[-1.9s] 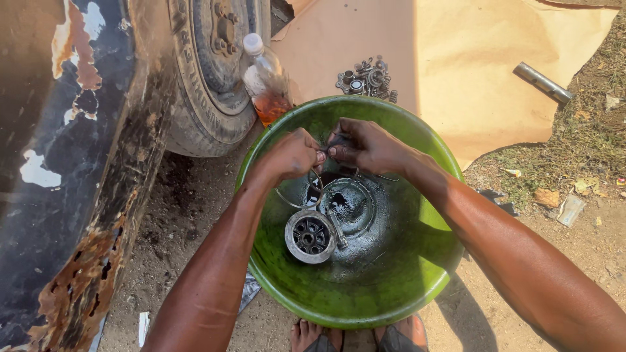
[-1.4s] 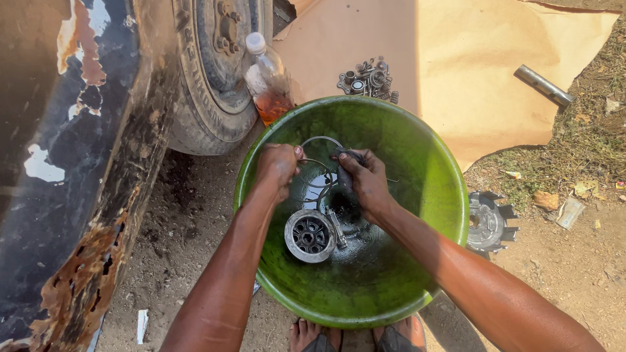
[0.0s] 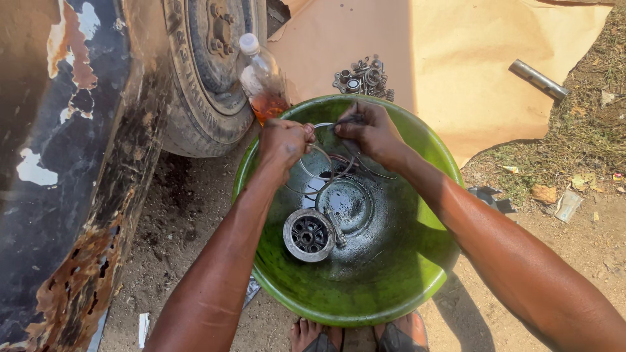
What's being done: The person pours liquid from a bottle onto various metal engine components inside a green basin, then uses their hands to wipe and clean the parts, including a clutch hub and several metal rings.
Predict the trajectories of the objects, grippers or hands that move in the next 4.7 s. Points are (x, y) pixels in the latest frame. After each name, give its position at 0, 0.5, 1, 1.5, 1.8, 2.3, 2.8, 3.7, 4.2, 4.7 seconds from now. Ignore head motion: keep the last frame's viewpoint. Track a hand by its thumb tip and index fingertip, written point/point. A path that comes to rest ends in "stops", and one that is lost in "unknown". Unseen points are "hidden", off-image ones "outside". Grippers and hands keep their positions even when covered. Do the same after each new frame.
thin metal piston rings: (313, 156) (310, 184) (313, 160) (290, 158) (284, 162) (296, 158) (260, 145) (290, 156) (301, 153) (310, 151)
spark plug: (335, 228) (335, 228) (335, 228) (335, 228) (335, 228) (322, 168) (292, 151) (310, 159) (320, 155) (319, 160)
dark cleaning rag: (352, 140) (346, 156) (345, 175) (351, 182) (342, 209) (346, 168) (311, 183) (337, 169) (336, 160) (336, 164)
left hand: (310, 127)/(312, 136) (328, 145)/(323, 162) (291, 125)/(301, 149) (268, 122)/(271, 144) (283, 134)/(282, 143) (329, 166)/(308, 148) (291, 149)/(273, 141) (314, 152)/(304, 155) (320, 152)/(317, 151) (316, 149)/(317, 160)
right hand: (339, 128)/(344, 123) (337, 149)/(339, 144) (337, 158)/(341, 156) (344, 188)/(351, 182) (340, 237)/(347, 223) (343, 189)/(347, 173) (315, 198)/(302, 181) (338, 181)/(327, 150) (327, 166)/(331, 146) (325, 160)/(328, 152)

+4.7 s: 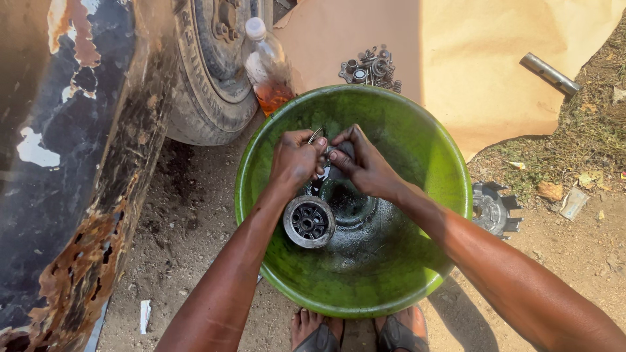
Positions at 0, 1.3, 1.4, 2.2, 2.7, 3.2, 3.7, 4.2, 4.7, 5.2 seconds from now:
thin metal piston rings: (315, 143) (321, 143) (313, 179) (311, 137) (277, 133) (284, 139) (310, 137) (316, 170) (321, 140) (315, 136)
spark plug: (325, 153) hidden hidden (325, 158) (304, 138) (310, 142) (318, 146) (326, 151) (333, 156) hidden
dark cleaning rag: (341, 156) (341, 165) (335, 170) (360, 159) (313, 178) (351, 139) (339, 142) (335, 158) (350, 157) (337, 152)
left hand: (322, 141)/(322, 152) (319, 148)/(318, 153) (316, 149)/(319, 158) (309, 146)/(308, 149) (291, 123)/(294, 140) (301, 130)/(299, 146) (321, 136)/(322, 149) (323, 138)/(321, 156) (327, 140)/(321, 149) (323, 130)/(329, 139)
right hand: (331, 153)/(334, 144) (332, 152)/(336, 152) (327, 176)/(336, 162) (350, 153)/(353, 154) (321, 194)/(302, 185) (354, 141)/(349, 121) (331, 139)/(337, 140) (343, 174)/(342, 159) (342, 134)/(340, 150) (333, 149)/(340, 147)

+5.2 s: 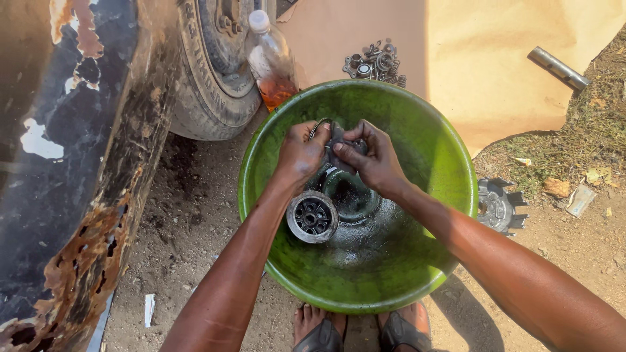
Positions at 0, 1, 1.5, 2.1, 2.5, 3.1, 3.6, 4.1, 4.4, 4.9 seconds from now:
thin metal piston rings: (319, 132) (320, 126) (320, 164) (322, 165) (318, 141) (319, 169) (308, 141) (309, 144) (315, 152) (332, 148)
spark plug: hidden hidden hidden hidden (335, 159) (328, 154) (332, 155) (326, 151) (312, 164) (334, 184)
dark cleaning rag: (341, 149) (340, 134) (334, 135) (336, 137) (347, 146) (341, 156) (355, 138) (345, 150) (356, 162) (361, 158)
left hand: (326, 126)/(333, 135) (327, 120)/(330, 135) (321, 124)/(329, 136) (318, 120)/(321, 132) (325, 136)/(319, 148) (321, 139)/(318, 157) (318, 138)/(315, 157) (318, 140)/(315, 153) (321, 146)/(312, 152) (349, 160)/(344, 156)
right hand: (337, 145)/(343, 143) (338, 141)/(342, 133) (334, 143)/(343, 135) (338, 145)/(342, 139) (352, 136)/(354, 143) (332, 161)/(334, 144) (353, 124)/(345, 125) (334, 155)/(330, 149) (358, 163)/(341, 143) (348, 166)/(348, 112)

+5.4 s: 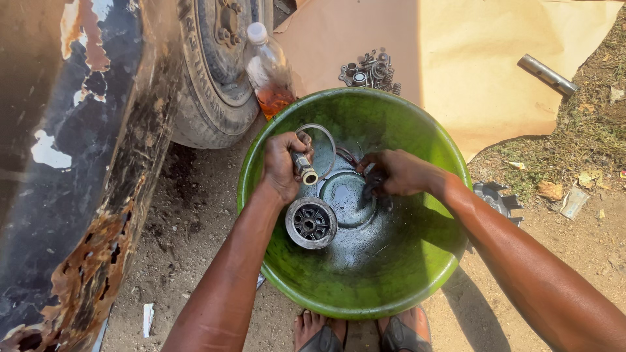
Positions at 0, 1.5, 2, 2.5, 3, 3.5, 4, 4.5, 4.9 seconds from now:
thin metal piston rings: (315, 150) (302, 144) (297, 168) (306, 157) (308, 160) (323, 159) (336, 158) (331, 159) (324, 154)
spark plug: (304, 168) (328, 166) (316, 171) (314, 173) (335, 174) (329, 162) (336, 156) (331, 158) (321, 152)
dark cleaning rag: (373, 181) (381, 191) stops
clear plastic bottle of orange liquid: (269, 72) (269, 72) (269, 72) (279, 84) (443, 35) (445, 42) (441, 45) (400, 57) (383, 74)
left hand: (301, 143)/(303, 147) (326, 143)/(326, 147) (309, 158)/(306, 155) (309, 162)/(296, 141) (329, 162)/(310, 135) (320, 155)/(320, 141) (321, 143)/(334, 139) (313, 146)/(328, 137) (309, 142)/(324, 135)
right hand: (378, 192)/(359, 168) (348, 165)/(341, 160) (330, 55)/(317, 75) (291, 60)/(290, 75) (410, 101)/(406, 62) (399, 109)/(388, 76) (396, 113)/(383, 75) (372, 128)/(356, 79) (369, 132)/(355, 94)

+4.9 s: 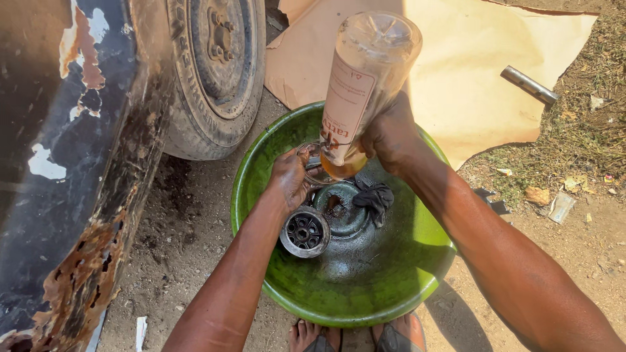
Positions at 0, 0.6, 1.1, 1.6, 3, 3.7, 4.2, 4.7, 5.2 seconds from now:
thin metal piston rings: (320, 164) (321, 161) (324, 160) (335, 167) (330, 168) (326, 175) (312, 165) stops
spark plug: (317, 163) (320, 158) (325, 159) (335, 167) (330, 160) (326, 175) (323, 166) (330, 173) (334, 172)
clear plastic bottle of orange liquid: (365, 93) (393, 78) (399, 76) (413, 59) (389, 73) (373, 79) (380, 79) (383, 79) (403, 74)
left hand: (305, 153)/(319, 147) (299, 152)/(312, 150) (307, 150)/(317, 146) (325, 157)/(335, 151) (319, 157)/(327, 150) (322, 164)/(322, 154) (328, 176)/(319, 164) (328, 183)/(327, 167) (323, 184)/(315, 169)
right hand: (361, 143)/(347, 108) (380, 125)/(369, 105) (386, 114)/(377, 100) (389, 104)/(380, 84) (373, 112)/(361, 93) (368, 120)/(361, 105) (374, 119)/(364, 99) (376, 112)/(371, 102) (395, 113)/(389, 104)

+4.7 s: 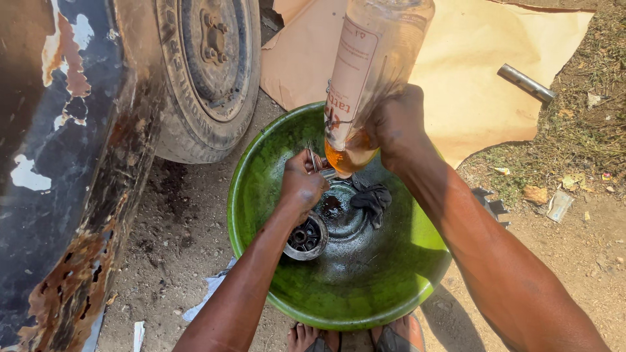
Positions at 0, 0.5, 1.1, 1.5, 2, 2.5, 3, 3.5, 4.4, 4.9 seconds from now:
thin metal piston rings: (312, 159) (309, 161) (303, 157) (316, 160) (320, 156) (321, 159) (330, 171) (335, 174) (339, 179) (310, 133)
spark plug: (327, 173) (331, 173) (328, 158) (334, 164) (331, 167) (326, 162) (327, 164) (323, 165) (328, 168) (300, 128)
clear plastic bottle of orange liquid: (374, 78) (394, 74) (414, 61) (390, 60) (382, 67) (392, 64) (393, 62) (408, 54) (398, 51) (417, 56)
left hand: (325, 183)/(324, 167) (321, 185)/(311, 170) (320, 153)/(316, 153) (327, 149)/(323, 152) (338, 167)/(321, 141) (334, 161)/(318, 144) (329, 159)/(325, 140) (322, 161)/(319, 137) (331, 164)/(334, 143) (310, 127)/(297, 111)
right hand: (371, 112)/(366, 102) (390, 112)/(384, 103) (396, 108)/(390, 98) (381, 112)/(369, 97) (381, 119)/(361, 100) (381, 115)/(365, 95) (380, 112)/(366, 81) (389, 103)/(379, 77) (382, 98)/(367, 75) (402, 78)/(397, 58)

